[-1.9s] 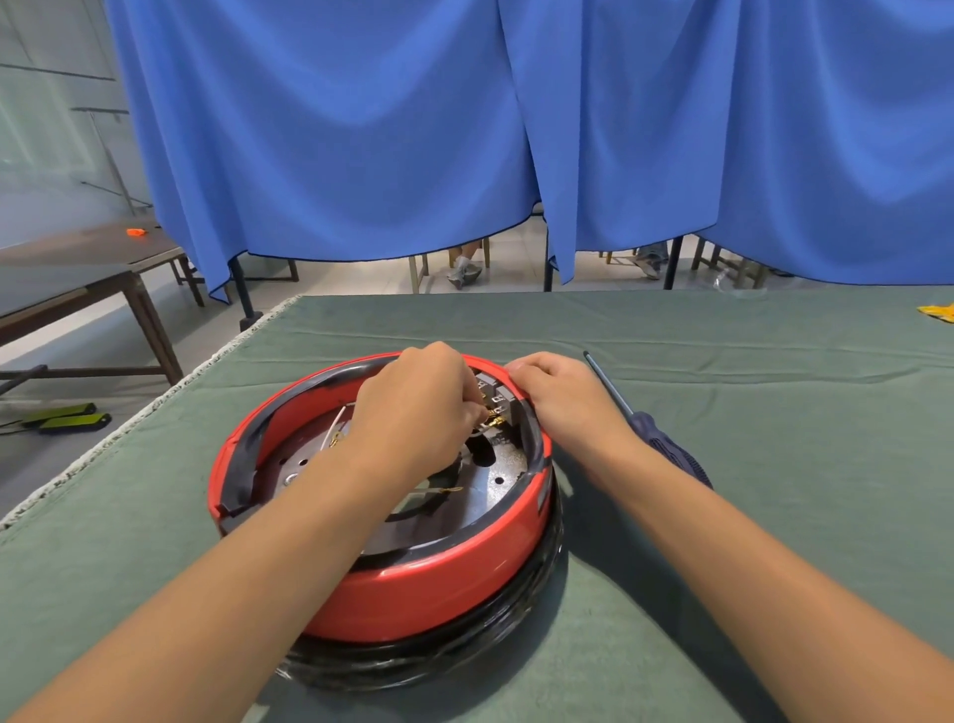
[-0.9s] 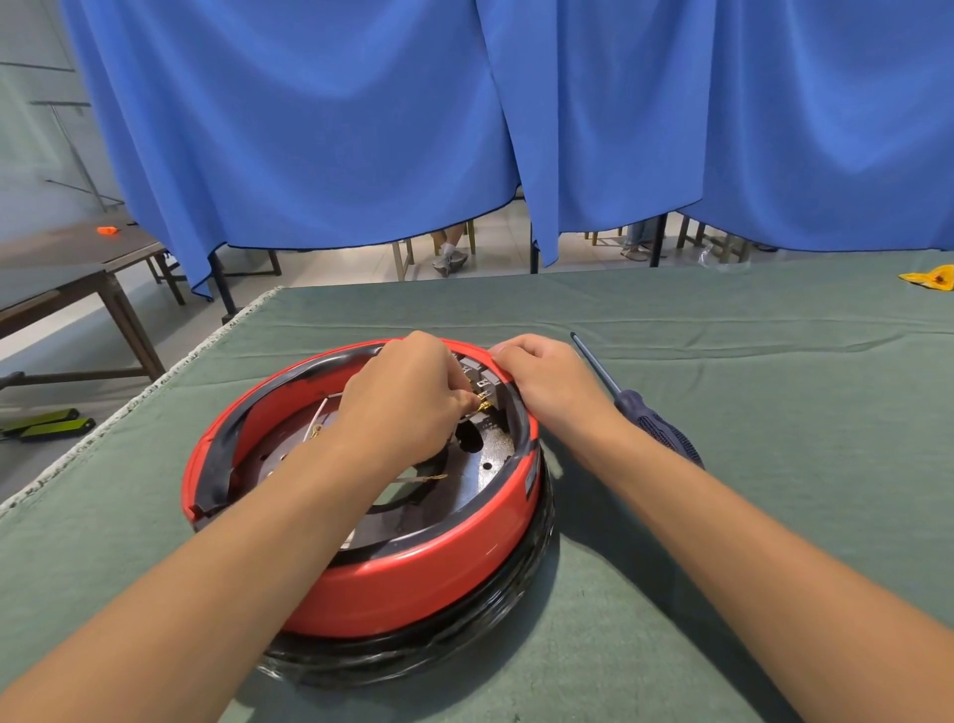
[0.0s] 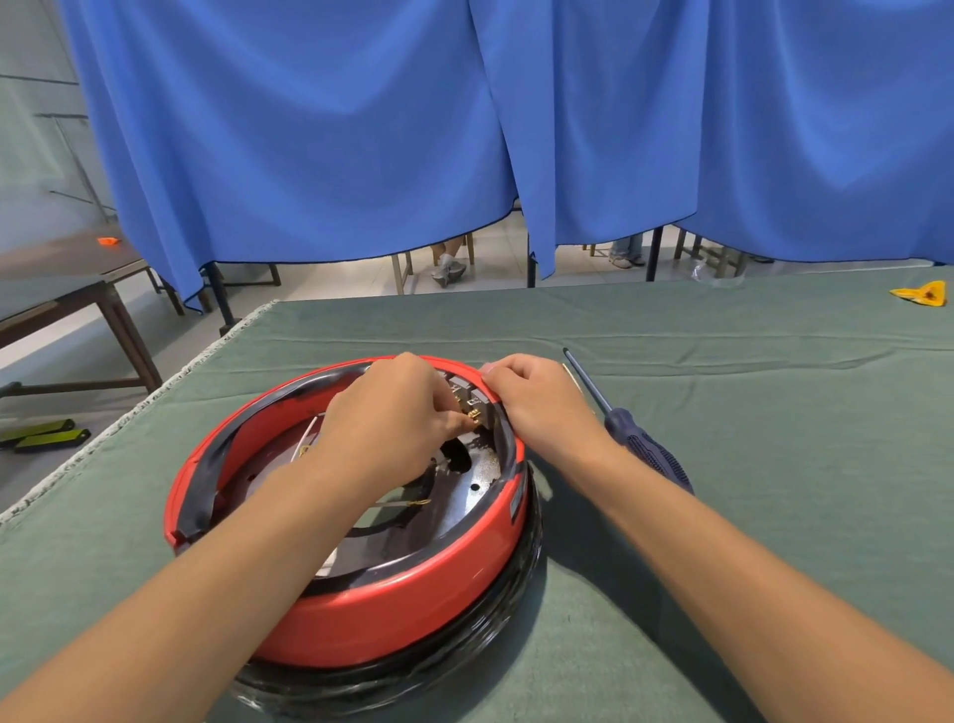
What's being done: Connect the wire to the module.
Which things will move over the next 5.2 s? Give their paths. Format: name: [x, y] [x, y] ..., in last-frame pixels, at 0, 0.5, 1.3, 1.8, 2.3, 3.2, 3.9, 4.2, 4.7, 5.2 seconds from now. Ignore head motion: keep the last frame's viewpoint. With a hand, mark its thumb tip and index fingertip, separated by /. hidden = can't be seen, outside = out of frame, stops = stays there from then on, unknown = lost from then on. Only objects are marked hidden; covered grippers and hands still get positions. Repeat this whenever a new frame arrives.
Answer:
round red and black cooker base: [355, 529] [359, 532] [378, 526] [378, 526] [378, 526] [378, 526] [378, 526] [378, 526] [373, 519] [377, 530]
white wire with brass terminals: hidden hidden [543, 407] [547, 353] [495, 340] [454, 345] [412, 351] [408, 363] [440, 423] [437, 420]
left hand: [473, 410]/[452, 432] [466, 410]/[459, 428] [440, 388]/[440, 412] [439, 366]/[447, 383] [439, 312]/[467, 287] [407, 305]/[427, 306] [371, 326]/[388, 335] [376, 337]/[384, 350] [412, 392]/[421, 408] [406, 391]/[418, 407]
right hand: [485, 359]/[483, 387] [484, 387]/[493, 415] [560, 390]/[541, 380] [542, 350]/[543, 357] [482, 329]/[478, 335] [473, 335]/[458, 358] [408, 317]/[412, 345] [409, 314]/[408, 358] [454, 330]/[444, 354] [444, 356]/[415, 348]

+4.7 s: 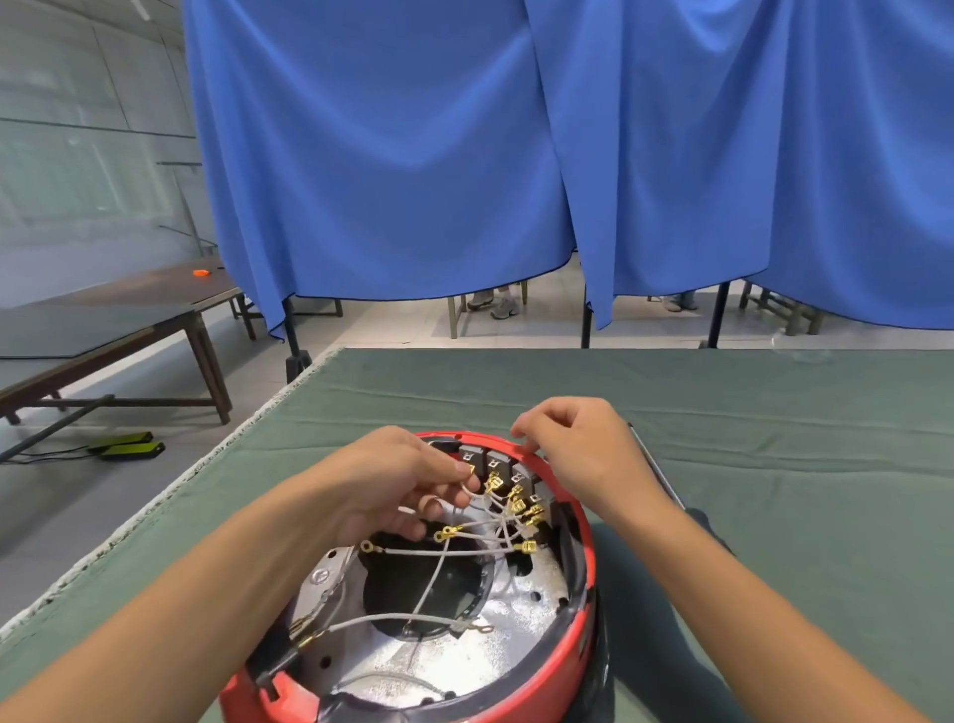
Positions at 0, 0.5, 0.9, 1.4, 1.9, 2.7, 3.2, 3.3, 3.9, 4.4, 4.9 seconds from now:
white wire with brass terminals: [498, 510] [494, 503] [494, 504] [493, 503] [490, 499] [491, 497] [490, 495] [487, 493] [487, 493] [500, 502] [496, 501]
left hand: [472, 474]/[480, 492] [465, 469]/[476, 488] [470, 463]/[476, 486] [467, 462]/[474, 487] [463, 457]/[468, 484] [463, 452]/[468, 477] [466, 447]/[464, 470] [462, 449]/[455, 471] [459, 439]/[446, 465] [491, 456]/[486, 459] [476, 455]/[471, 471]
right hand: [517, 412]/[507, 439] [505, 437]/[476, 424] [506, 436]/[480, 423] [480, 435]/[472, 433] [479, 429]/[473, 436] [475, 430]/[474, 438] [477, 430]/[473, 438] [476, 430]/[472, 438] [494, 415]/[492, 445] [486, 423]/[484, 449] [482, 418]/[487, 445]

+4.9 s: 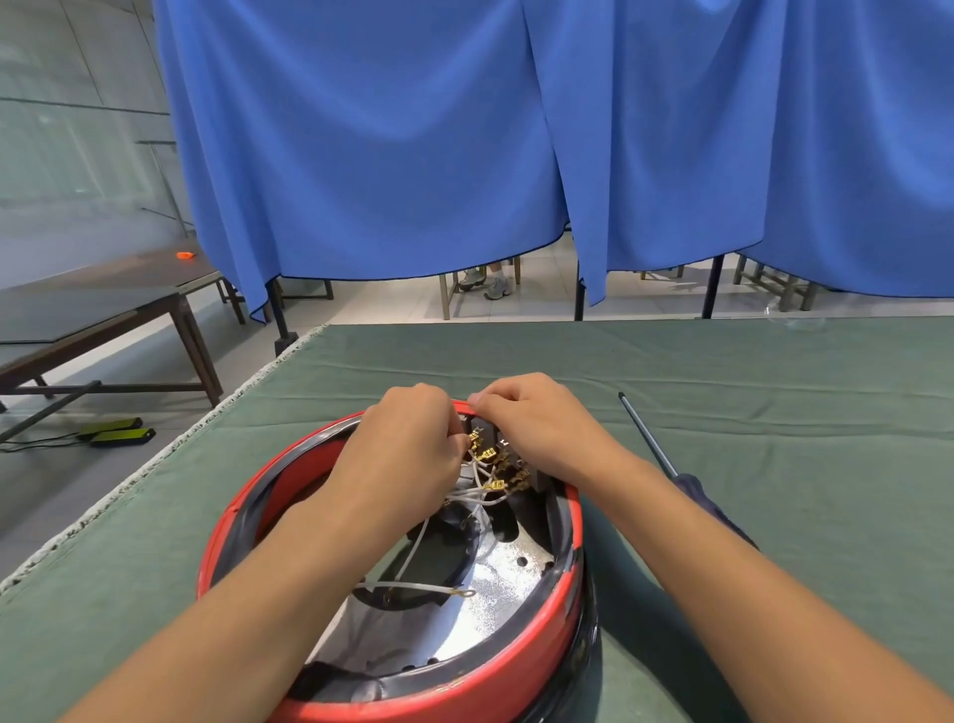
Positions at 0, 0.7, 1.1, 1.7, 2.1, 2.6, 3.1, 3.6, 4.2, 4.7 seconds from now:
white wire with brass terminals: [483, 471] [486, 470] [488, 471] [488, 473] [491, 474] [494, 472] [509, 478] stops
left hand: [462, 424]/[456, 441] [467, 423]/[458, 437] [476, 422]/[465, 440] [473, 421]/[462, 435] [469, 415]/[456, 429] [480, 412]/[467, 427] [500, 435]/[496, 437] [499, 431]/[485, 424] stops
right hand: [467, 386]/[474, 415] [480, 375]/[489, 431] [500, 364]/[509, 420] [498, 361]/[518, 425] [499, 366]/[514, 423] [503, 370]/[519, 430] [507, 371]/[527, 428] [507, 372]/[521, 426] stops

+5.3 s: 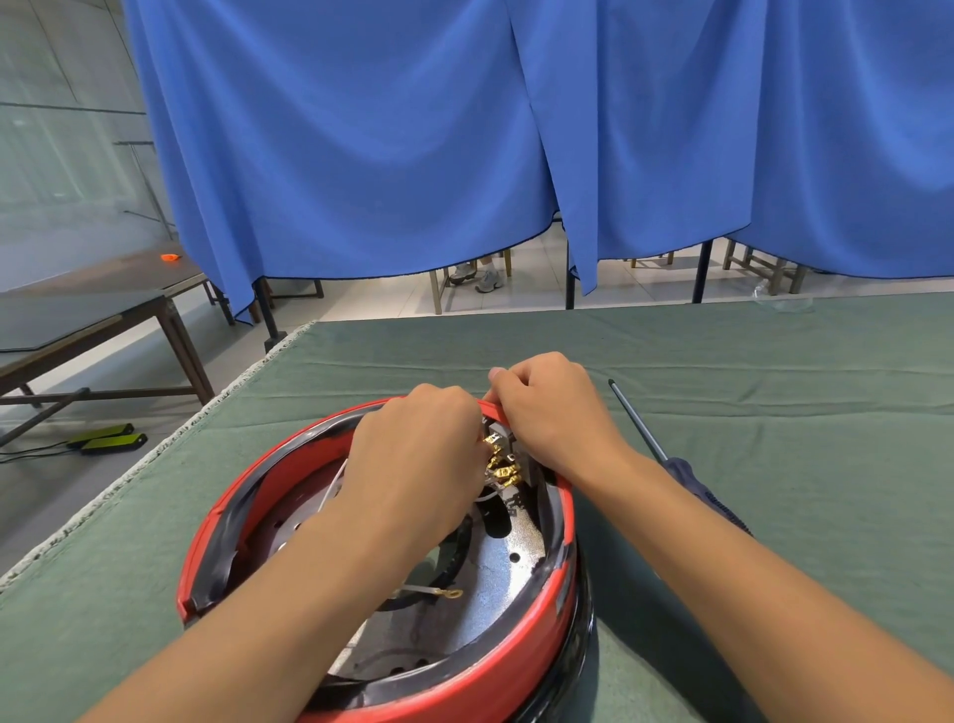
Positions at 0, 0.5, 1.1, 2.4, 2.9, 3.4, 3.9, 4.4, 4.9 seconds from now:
left hand: [482, 419]/[471, 416] [484, 422]/[471, 427] [478, 415]/[459, 441] [518, 440]/[514, 444] [505, 439]/[498, 446] [509, 449]/[503, 450] [512, 448]/[501, 447] stops
right hand: [494, 363]/[512, 421] [493, 378]/[521, 404] [491, 368]/[539, 413] [493, 365]/[545, 417] stops

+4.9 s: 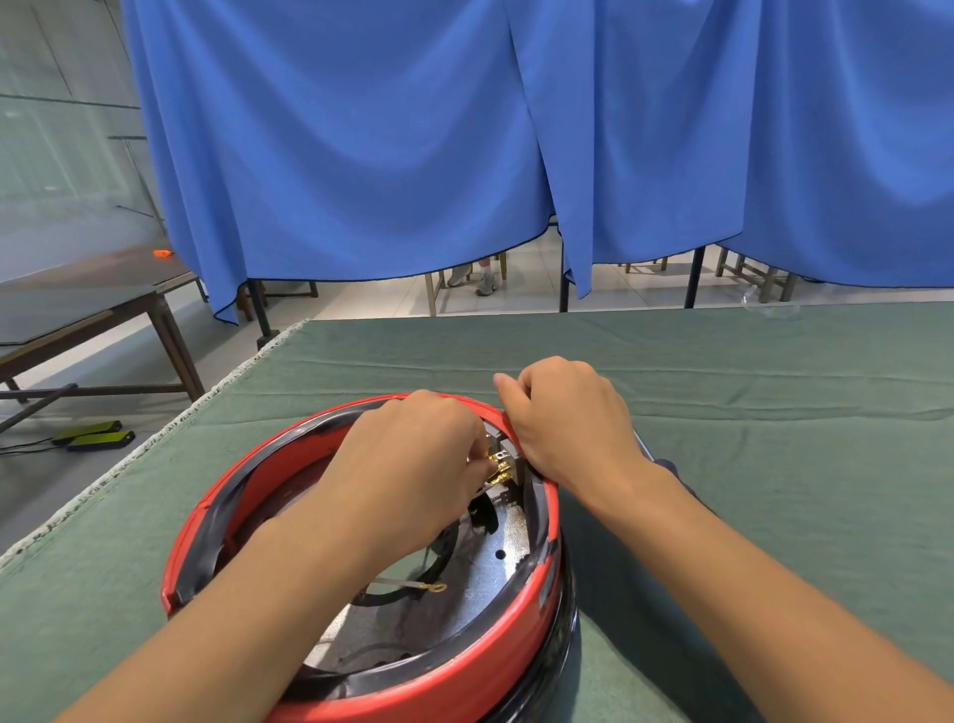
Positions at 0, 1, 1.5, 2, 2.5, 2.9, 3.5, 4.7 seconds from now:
round red and black cooker base: [367, 564] [369, 564] [369, 564] [369, 564] [372, 562] [371, 563] [377, 561] [492, 474]
white wire with brass terminals: [496, 471] [496, 471] [500, 470] [485, 471] [481, 469] [483, 469] [473, 464] [547, 408]
left hand: [498, 440]/[487, 444] [493, 434]/[478, 439] [494, 438]/[482, 448] [475, 404]/[469, 421] [476, 425]/[469, 452] [471, 416]/[469, 442] [454, 414]/[451, 431] [450, 438]/[465, 422]
right hand: [498, 364]/[538, 417] [492, 418]/[552, 426] [510, 416]/[549, 427] [504, 396]/[544, 429] [501, 403]/[506, 417] [502, 396]/[507, 413] [488, 388]/[476, 405] [578, 371]/[599, 394]

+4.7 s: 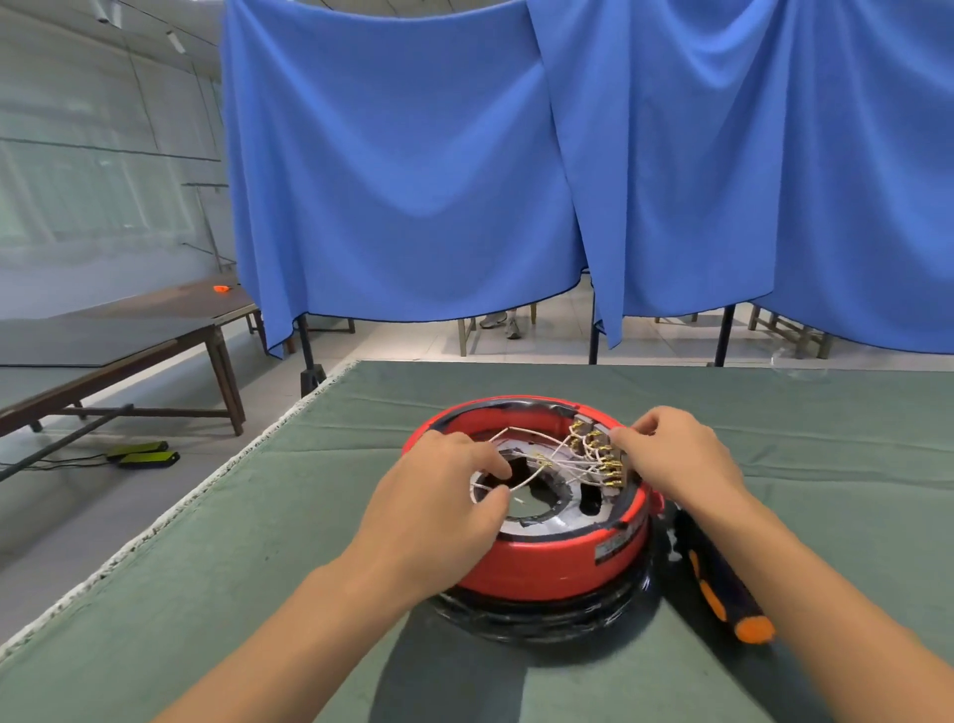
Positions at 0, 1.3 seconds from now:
round red and black cooker base: [534, 510] [547, 472]
left hand: [503, 475]/[515, 462] [440, 435]/[471, 429]
right hand: [612, 422]/[630, 445] [522, 478]/[531, 494]

